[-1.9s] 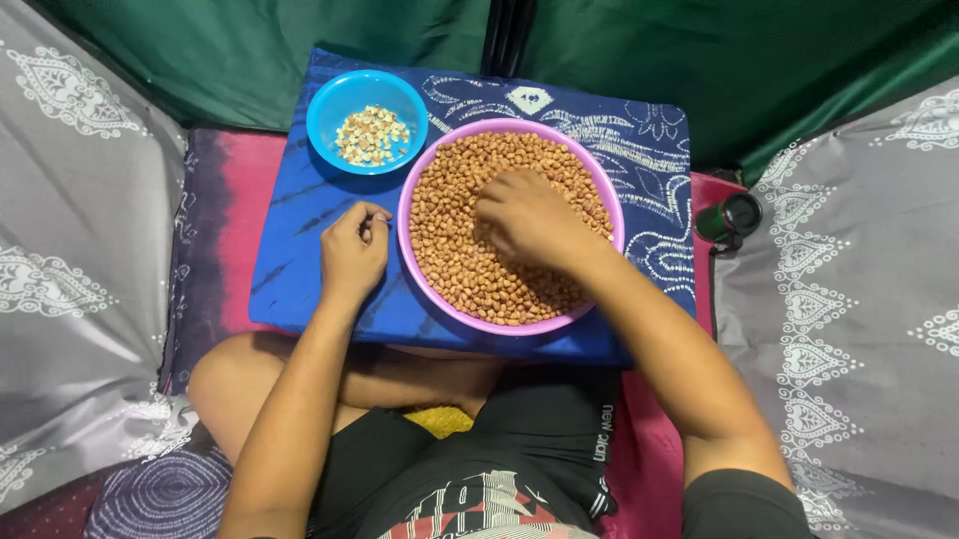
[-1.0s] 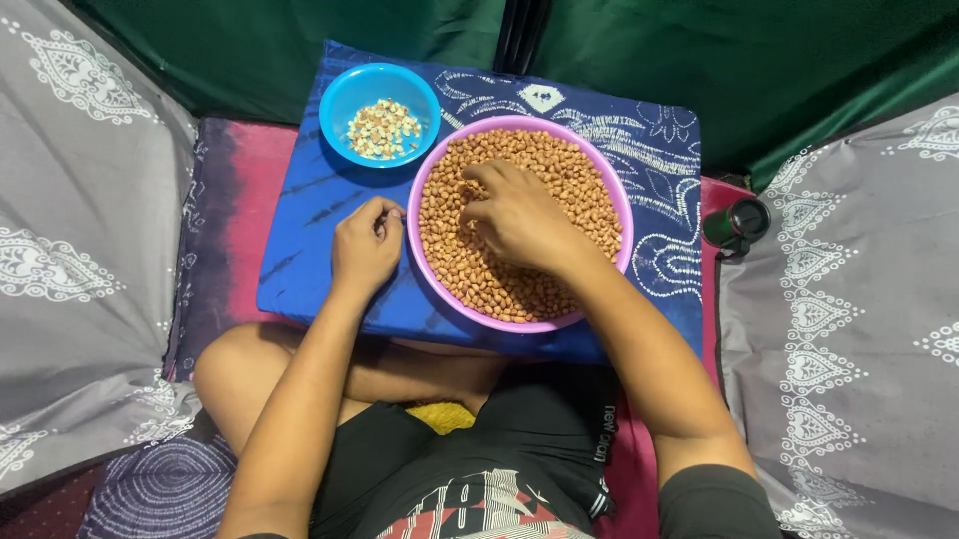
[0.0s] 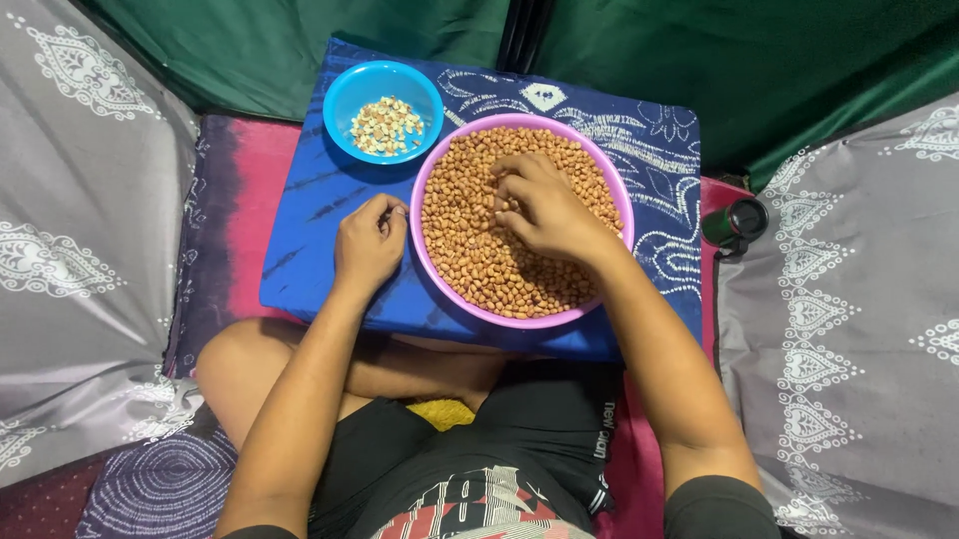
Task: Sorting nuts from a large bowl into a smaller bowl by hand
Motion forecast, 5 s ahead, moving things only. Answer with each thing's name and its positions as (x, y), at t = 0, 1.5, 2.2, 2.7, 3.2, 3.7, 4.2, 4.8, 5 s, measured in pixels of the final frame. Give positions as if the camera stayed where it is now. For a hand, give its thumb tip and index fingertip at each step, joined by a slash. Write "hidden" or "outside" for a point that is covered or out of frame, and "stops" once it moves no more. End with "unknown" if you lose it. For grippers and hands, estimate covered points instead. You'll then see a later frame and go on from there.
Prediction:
left hand: (398, 214)/(405, 216) (392, 216)/(401, 214) (394, 216)/(403, 218) (396, 218)/(403, 220) (397, 218)/(400, 219) (515, 310)/(521, 256) (535, 214)/(546, 182) (540, 243)/(560, 221) (546, 228)/(565, 194)
right hand: (499, 219)/(506, 206) (517, 300)/(508, 205) (509, 195)/(502, 180) (519, 194)/(521, 186) (491, 146)/(480, 84) (603, 248)/(604, 226) (606, 252)/(596, 239) (621, 255)/(617, 247) (619, 257)/(620, 245)

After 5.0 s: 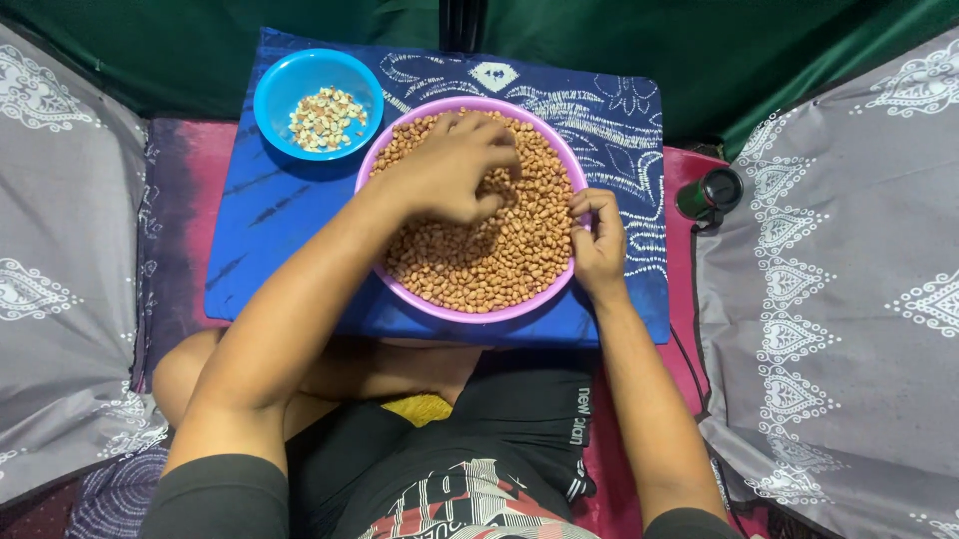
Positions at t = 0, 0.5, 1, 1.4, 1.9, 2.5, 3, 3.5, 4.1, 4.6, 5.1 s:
left hand: (496, 206)/(514, 168) (511, 218)/(515, 189) (506, 235)/(506, 204) (474, 220)/(471, 202) (445, 230)/(449, 201) (428, 218)/(433, 204) stops
right hand: (577, 229)/(576, 218) (596, 218)/(600, 216) (573, 218)/(576, 204) (572, 221)/(580, 190) (572, 215)/(575, 189) (585, 227)/(584, 221) (592, 230)/(574, 231) (589, 242)/(575, 235) (597, 246)/(575, 239) (599, 246)/(573, 237) (577, 228)/(560, 204)

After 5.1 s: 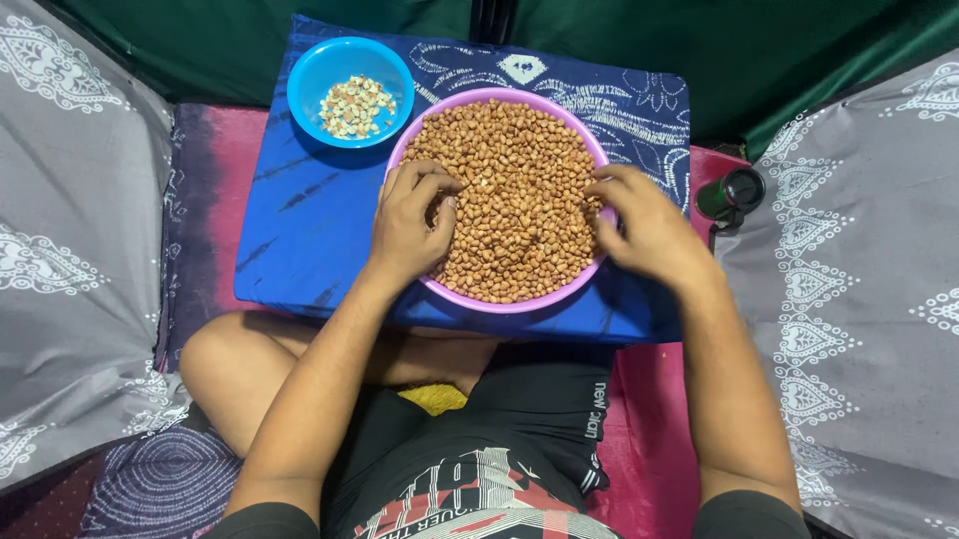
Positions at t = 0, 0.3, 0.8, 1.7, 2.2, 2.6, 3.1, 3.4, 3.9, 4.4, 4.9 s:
pale split peanut: hidden hidden hidden (496, 203) (496, 203) (496, 203) (517, 204) (507, 202) (529, 224) hidden hidden
left hand: (451, 202)/(459, 192) (450, 205)/(456, 193) (449, 201)/(456, 190) (450, 202)/(457, 192) (448, 203)/(454, 193) (449, 204)/(455, 194) (449, 203)/(455, 193) (449, 202)/(455, 194) (411, 187)/(420, 164) (399, 202)/(417, 180) (521, 156)/(523, 115)
right hand: (604, 219)/(588, 194) (511, 286)/(517, 189) (530, 177)/(509, 120) (524, 183)/(501, 145) (588, 201)/(583, 181) (585, 203)/(583, 191) (525, 212)/(523, 199) (509, 207)/(510, 198) (538, 235)/(544, 227) (503, 94)/(483, 78) (621, 117)/(603, 113)

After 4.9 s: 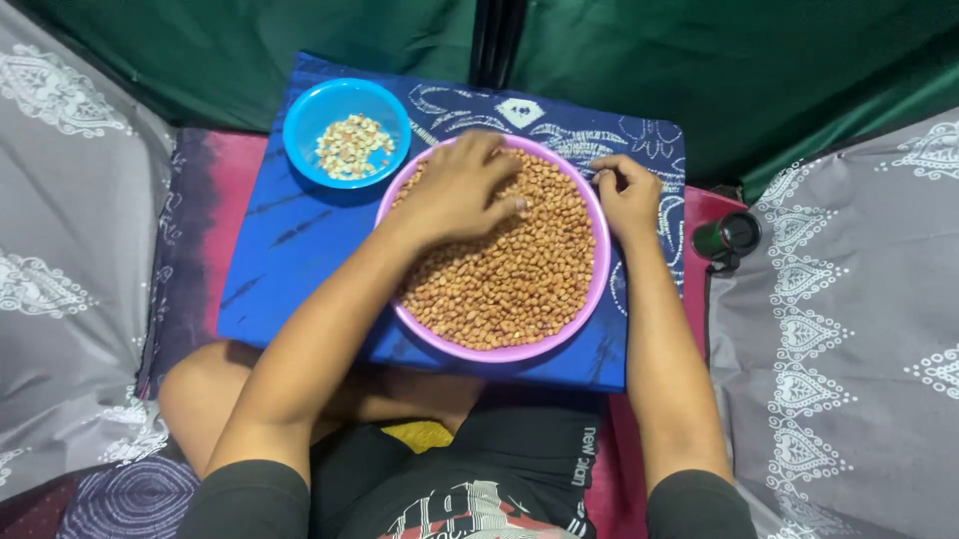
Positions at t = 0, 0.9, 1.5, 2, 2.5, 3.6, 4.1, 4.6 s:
left hand: (511, 205)/(515, 166) (523, 211)/(529, 199) (529, 216)/(526, 202) (418, 150)/(416, 140) (527, 246)/(527, 212) (421, 214)/(418, 210) (401, 191)/(400, 144) (500, 312)/(515, 286)
right hand: (611, 170)/(593, 166) (600, 173)/(584, 167) (598, 174)/(582, 169) (596, 175)/(580, 170) (593, 174)/(577, 169) stops

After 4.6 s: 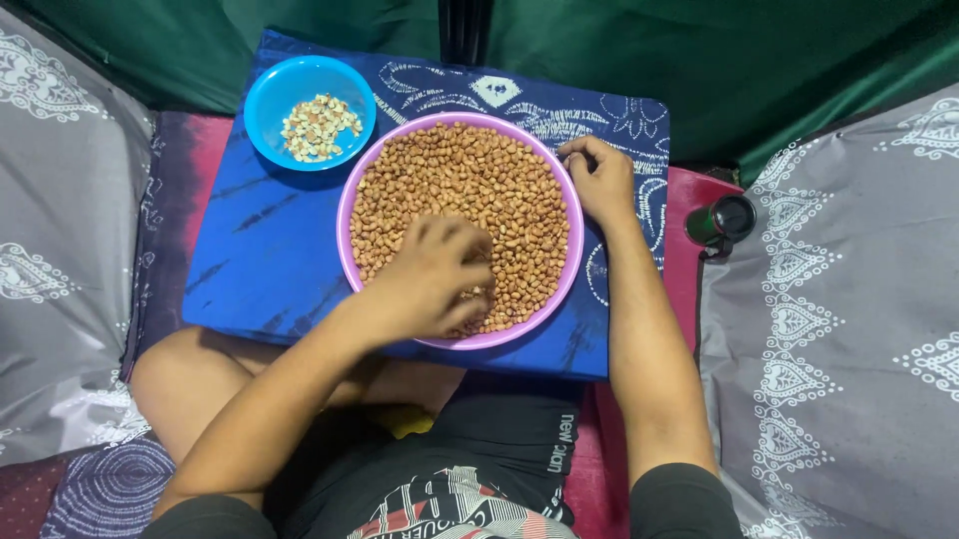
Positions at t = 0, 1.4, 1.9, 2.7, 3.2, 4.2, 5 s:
handful of brown peanuts: hidden hidden (463, 222) (484, 251) (481, 248) (485, 254) (472, 227)
left hand: (482, 306)/(497, 279) (355, 166)/(361, 155) (455, 240)/(459, 199) (446, 245)/(467, 221) (458, 255)/(461, 207) (451, 265)/(473, 228) (464, 261)/(463, 195)
right hand: (577, 159)/(561, 155) (593, 151)/(573, 143) (477, 219)/(466, 203) (526, 274)/(486, 217) (500, 280)/(497, 221) (520, 274)/(492, 235) (473, 252)/(477, 196)

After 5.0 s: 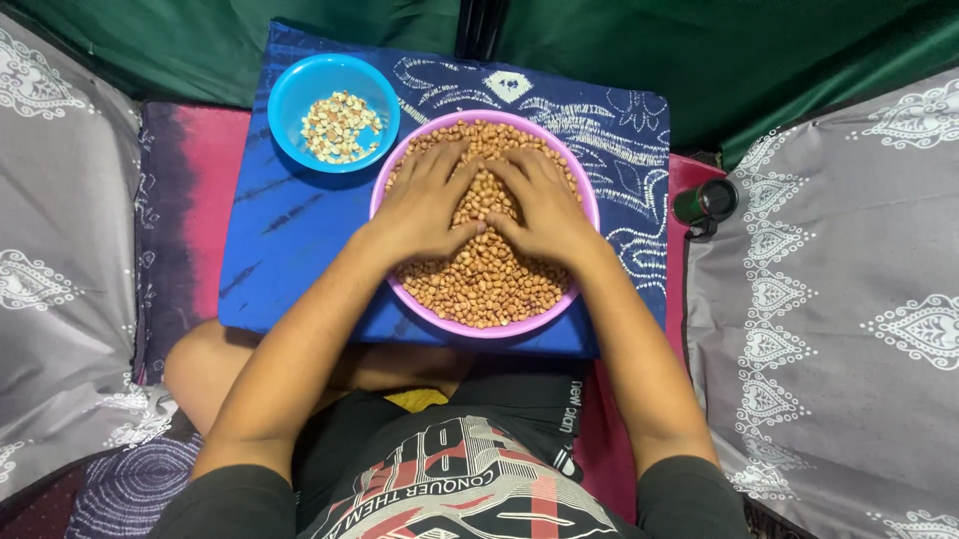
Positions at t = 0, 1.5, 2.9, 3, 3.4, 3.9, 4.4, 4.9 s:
handful of brown peanuts: (485, 195) (494, 207) (490, 228) (493, 222) (498, 202) (495, 191) (497, 167) (495, 241)
left hand: (478, 227)/(475, 165) (477, 198)/(478, 187) (476, 221)/(474, 210) (485, 217)/(477, 205) (494, 214)/(476, 201) (475, 199)/(471, 183) (482, 162)/(494, 156) (467, 274)/(470, 229)
right hand: (487, 218)/(490, 164) (513, 214)/(508, 202) (503, 236)/(492, 208) (502, 222)/(494, 201) (512, 204)/(526, 205) (515, 193)/(507, 188) (541, 182)/(506, 163) (507, 280)/(511, 210)

